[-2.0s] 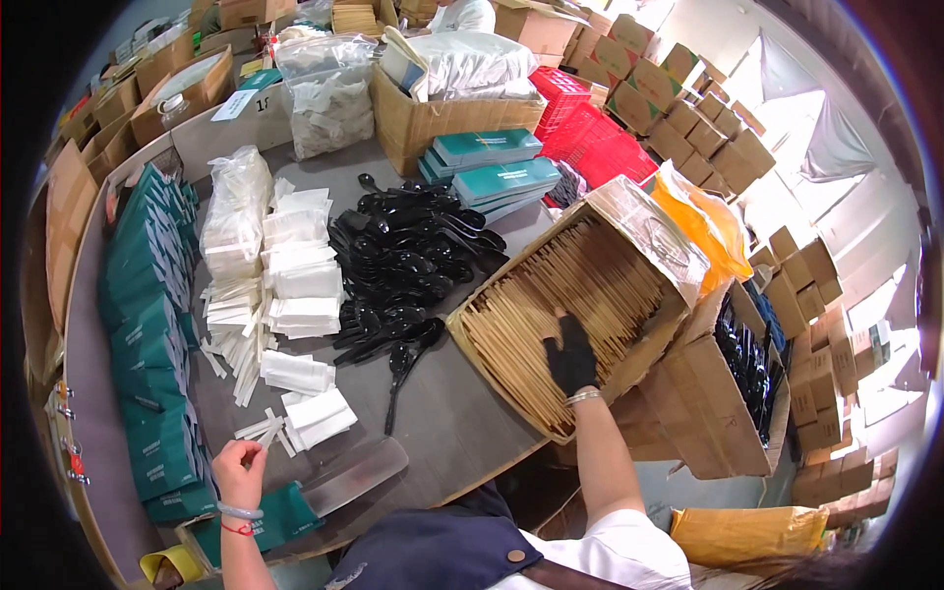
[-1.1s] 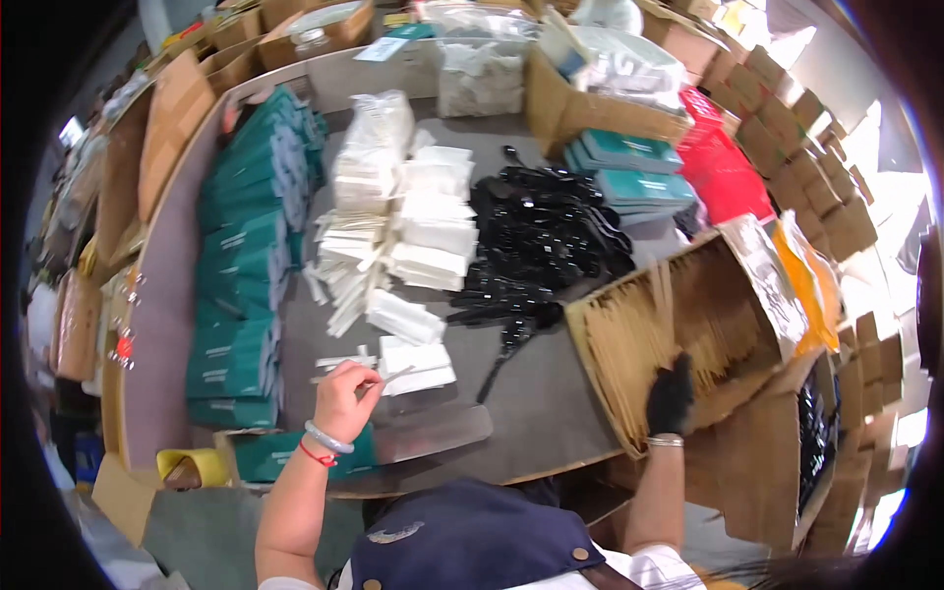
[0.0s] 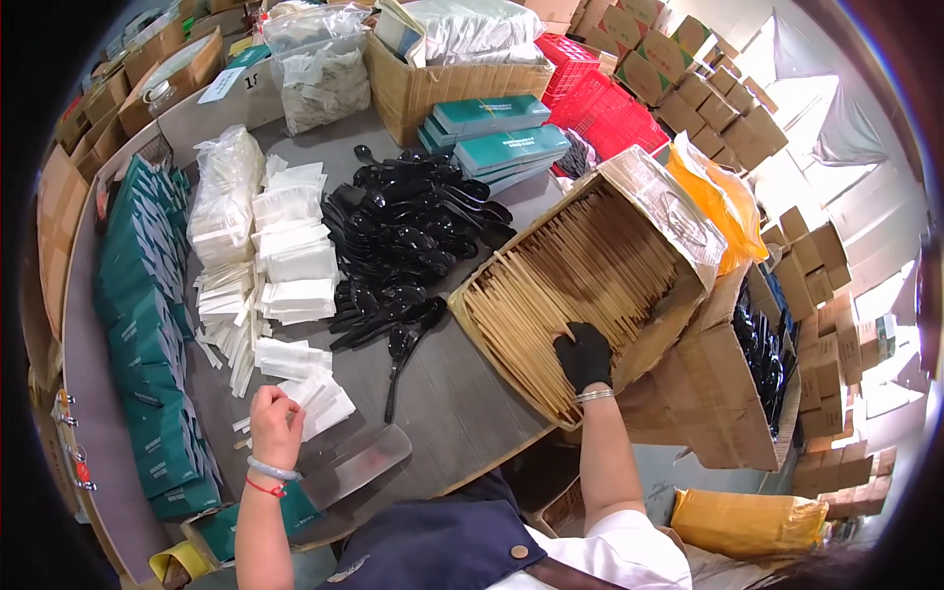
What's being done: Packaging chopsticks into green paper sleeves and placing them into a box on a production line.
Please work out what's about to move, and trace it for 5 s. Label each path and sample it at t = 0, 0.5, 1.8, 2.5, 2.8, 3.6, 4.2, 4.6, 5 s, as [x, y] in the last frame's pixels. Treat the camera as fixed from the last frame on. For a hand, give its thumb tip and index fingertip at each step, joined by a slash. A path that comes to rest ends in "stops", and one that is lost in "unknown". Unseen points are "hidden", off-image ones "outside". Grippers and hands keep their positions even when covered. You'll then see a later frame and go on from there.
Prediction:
pair of wooden chopsticks: hidden hidden hidden [550, 286] [554, 282] [358, 400] [330, 491] [373, 471] [369, 475]
black plastic spoon: [395, 369] [395, 369] [395, 369] [395, 369] [395, 369] [394, 392] [338, 468] [353, 463] [337, 471]
folded white napkin: [311, 395] [310, 395] [353, 467] [355, 468] [357, 466] [354, 470] [349, 481] [356, 476] hidden
left hand: [299, 416]/[294, 413] [298, 417]/[293, 415] [336, 487]/[333, 484] [345, 486]/[340, 486] [344, 484]/[339, 481] [354, 501]/[349, 488] [359, 515]/[350, 489] [334, 517]/[301, 481] [355, 504]/[331, 461]
right hand: [557, 334]/[562, 330] [555, 333]/[563, 328] [631, 466]/[639, 463] [569, 321]/[572, 317] [569, 322]/[574, 318] [408, 381]/[397, 372] [375, 461]/[366, 453] [419, 450]/[394, 438] [393, 465]/[386, 457]

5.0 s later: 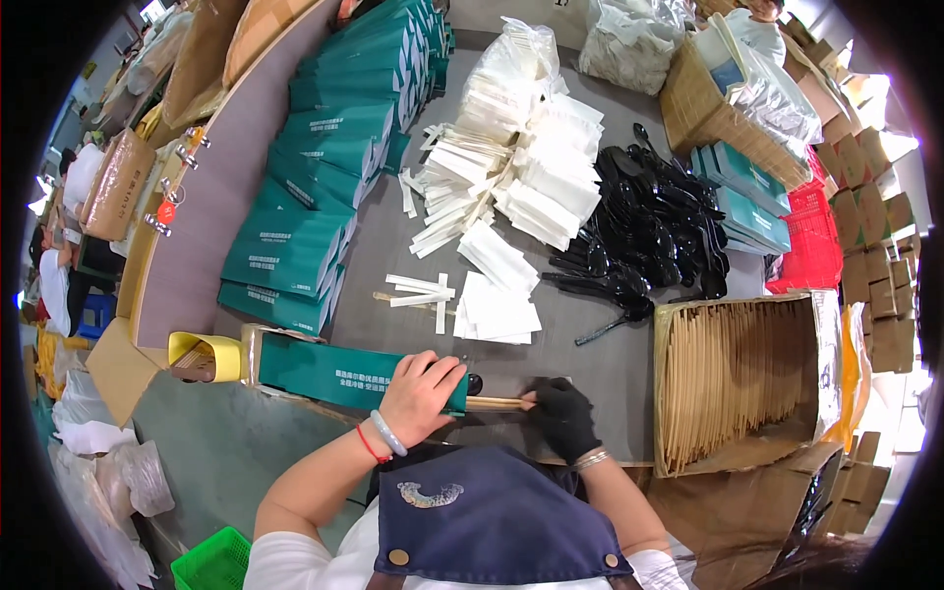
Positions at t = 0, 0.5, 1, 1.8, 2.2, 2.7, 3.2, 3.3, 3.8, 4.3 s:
metal loading scoop: [504, 392] [509, 381] [512, 395] [486, 394] stops
green paper sleeve: [366, 378] [331, 340] [285, 281] [271, 283] stops
pair of wooden chopsticks: hidden hidden hidden hidden hidden hidden [645, 376] [633, 337] [565, 296] [575, 293]
white toothpick packet: hidden hidden hidden [413, 285] [432, 284] [431, 285] [475, 297] [486, 300] hidden hidden
left hand: [452, 419]/[468, 371] [402, 374]/[424, 361] [434, 390]/[396, 337] [331, 281]/[338, 267] [421, 290]/[420, 281] [416, 290]/[417, 285] [463, 312]/[458, 310] [475, 315]/[469, 309] [480, 316]/[477, 294] [485, 314]/[484, 290]
right hand: [512, 409]/[511, 398] [526, 411]/[547, 371] [524, 425]/[539, 383] [630, 394]/[654, 377] [708, 402]/[720, 397] [724, 398]/[728, 392] [630, 375]/[625, 375] [606, 368]/[603, 367] [593, 333]/[599, 321] [602, 330]/[607, 319]

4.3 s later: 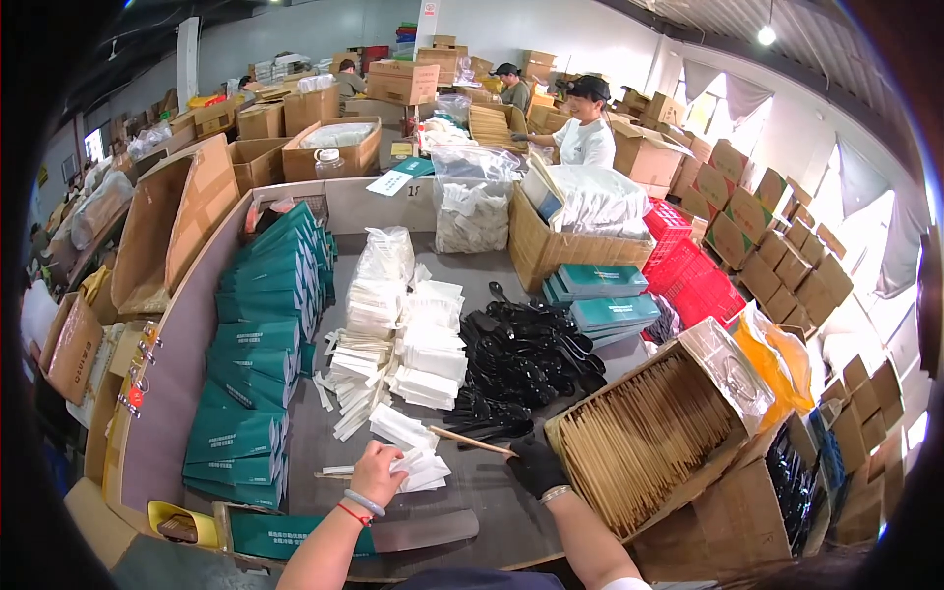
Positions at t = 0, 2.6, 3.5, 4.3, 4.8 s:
green paper sleeve: [297, 535] [291, 528] [229, 452] stops
left hand: [404, 478]/[398, 460] [365, 542]/[378, 530] [377, 538]/[343, 501] [396, 483]/[391, 480] [397, 488]/[397, 472]
right hand: [507, 461]/[509, 451] [445, 545]/[443, 512] [407, 558]/[403, 521] [660, 465]/[665, 462] [550, 440]/[559, 433]

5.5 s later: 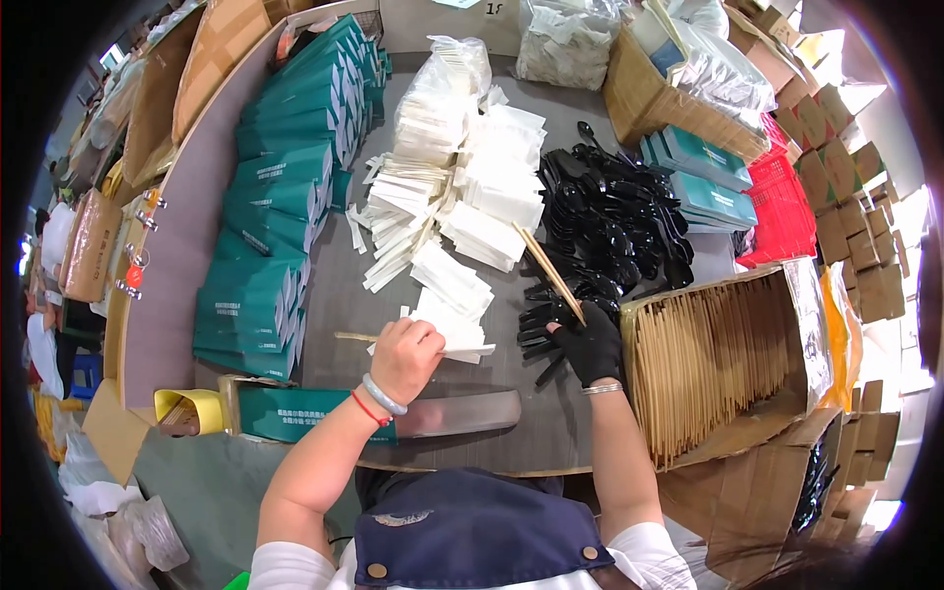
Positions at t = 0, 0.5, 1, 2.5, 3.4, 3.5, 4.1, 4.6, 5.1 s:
metal loading scoop: [457, 414] [457, 414] [457, 414] [480, 404] [457, 413] stops
green paper sleeve: [311, 414] [311, 414] [313, 414] [236, 329] stops
pair of wooden chopsticks: [549, 271] [488, 376] [453, 423] hidden hidden hidden hidden hidden hidden
pair of wooden chopsticks: hidden hidden hidden hidden hidden hidden [737, 335] [542, 316] [537, 323]
black plastic spoon: [555, 366] [475, 398] [446, 408] hidden hidden hidden hidden hidden hidden
folded white napkin: [463, 350] [450, 412] [437, 418] hidden hidden hidden hidden hidden hidden
folded white napkin: hidden hidden hidden hidden hidden hidden [446, 338] [431, 333] [461, 385]
left hand: [438, 357]/[437, 349] [427, 452]/[434, 427] [396, 446]/[394, 401] [396, 412]/[359, 366] [381, 333]/[375, 331] [392, 334]/[386, 329] [424, 347]/[429, 324] [404, 338]/[405, 325] [430, 393]/[423, 383]
right hand: [553, 328]/[573, 311] [520, 416]/[520, 385] [505, 424]/[488, 404] [505, 433]/[520, 391] [702, 391]/[715, 386] [704, 393]/[714, 389] [699, 391]/[706, 382] [566, 371]/[570, 346] [575, 367]/[573, 348]

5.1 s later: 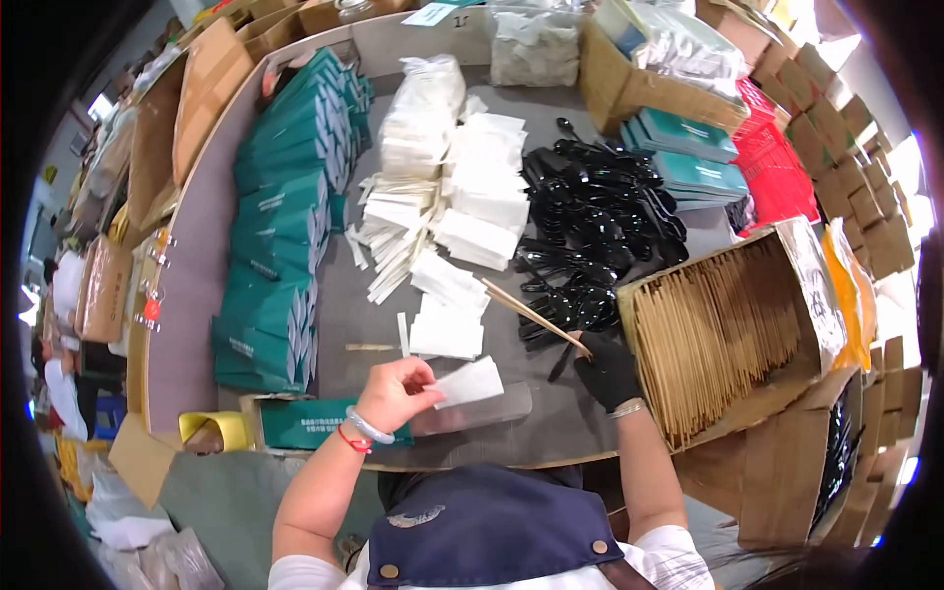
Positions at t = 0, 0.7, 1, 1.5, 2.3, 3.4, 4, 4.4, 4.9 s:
metal loading scoop: [474, 410] [474, 410] [474, 410] [474, 410] [500, 395] [464, 408] stops
green paper sleeve: [332, 425] [332, 425] [332, 425] [335, 424] [356, 417] [250, 316] stops
pair of wooden chopsticks: [535, 317] [425, 389] [406, 404] [472, 414] hidden hidden hidden hidden hidden
pair of wooden chopsticks: hidden hidden hidden hidden hidden hidden hidden [726, 316] [582, 308]
black plastic spoon: [563, 358] [484, 394] [456, 406] [466, 403] hidden hidden hidden hidden hidden
folded white napkin: [466, 383] [454, 414] [448, 417] [455, 421] hidden hidden hidden hidden hidden
white toothpick packet: [403, 335] [403, 335] [403, 335] [403, 335] [403, 335] [403, 335] [397, 329] [387, 321] hidden
left hand: [437, 395]/[430, 385] [424, 437]/[431, 427] [425, 443]/[429, 429] [412, 450]/[401, 401] [442, 426]/[456, 395] [422, 416]/[381, 375] [383, 344]/[377, 339] [378, 338]/[374, 336] [425, 354]/[425, 335]
right hand: [578, 356]/[574, 337] [488, 397]/[487, 385] [465, 407]/[469, 394] [537, 415]/[520, 397] [462, 430]/[473, 403] [449, 435]/[450, 393] [702, 366]/[716, 362] [729, 366]/[736, 363] [584, 352]/[586, 350]

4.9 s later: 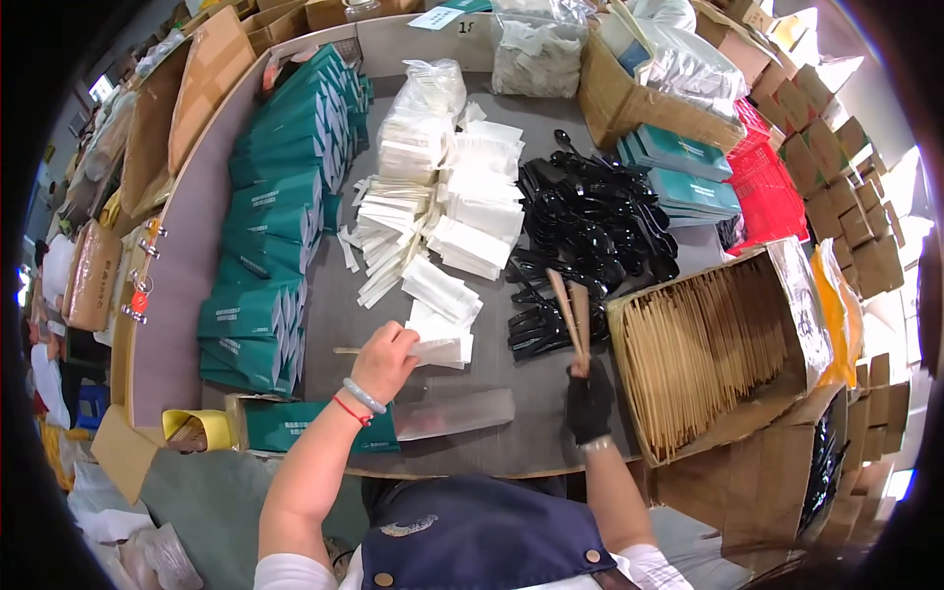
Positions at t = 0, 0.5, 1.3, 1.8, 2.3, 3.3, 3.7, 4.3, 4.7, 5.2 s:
metal loading scoop: [454, 413] [454, 413] [454, 413] [454, 413] [460, 409] [475, 418] [440, 418] [456, 414] stops
green paper sleeve: [320, 426] [320, 426] [318, 425] [337, 422] [319, 418] [235, 313] stops
pair of wooden chopsticks: [572, 320] [542, 285] [454, 413] [461, 418] hidden hidden hidden hidden hidden hidden
black plastic spoon: hidden [544, 348] [460, 409] [442, 408] hidden hidden hidden hidden hidden hidden
folded white napkin: [434, 351] [444, 415] [437, 420] hidden hidden hidden hidden hidden hidden hidden
left hand: [415, 360]/[416, 342] [429, 425]/[427, 410] [398, 453]/[392, 419] [422, 446]/[417, 398] [391, 424]/[407, 411] [409, 424]/[364, 379] [400, 380]/[381, 339] [385, 358]/[389, 333] [410, 262]/[402, 266] [372, 334]/[368, 331]
right hand: [573, 363]/[574, 362] [549, 328]/[568, 319] [506, 422]/[498, 395] [492, 417]/[489, 407] [474, 431]/[474, 388] [491, 441]/[493, 396] [442, 423]/[444, 379] [562, 388]/[571, 360] [595, 385]/[604, 362] [694, 376]/[703, 370]

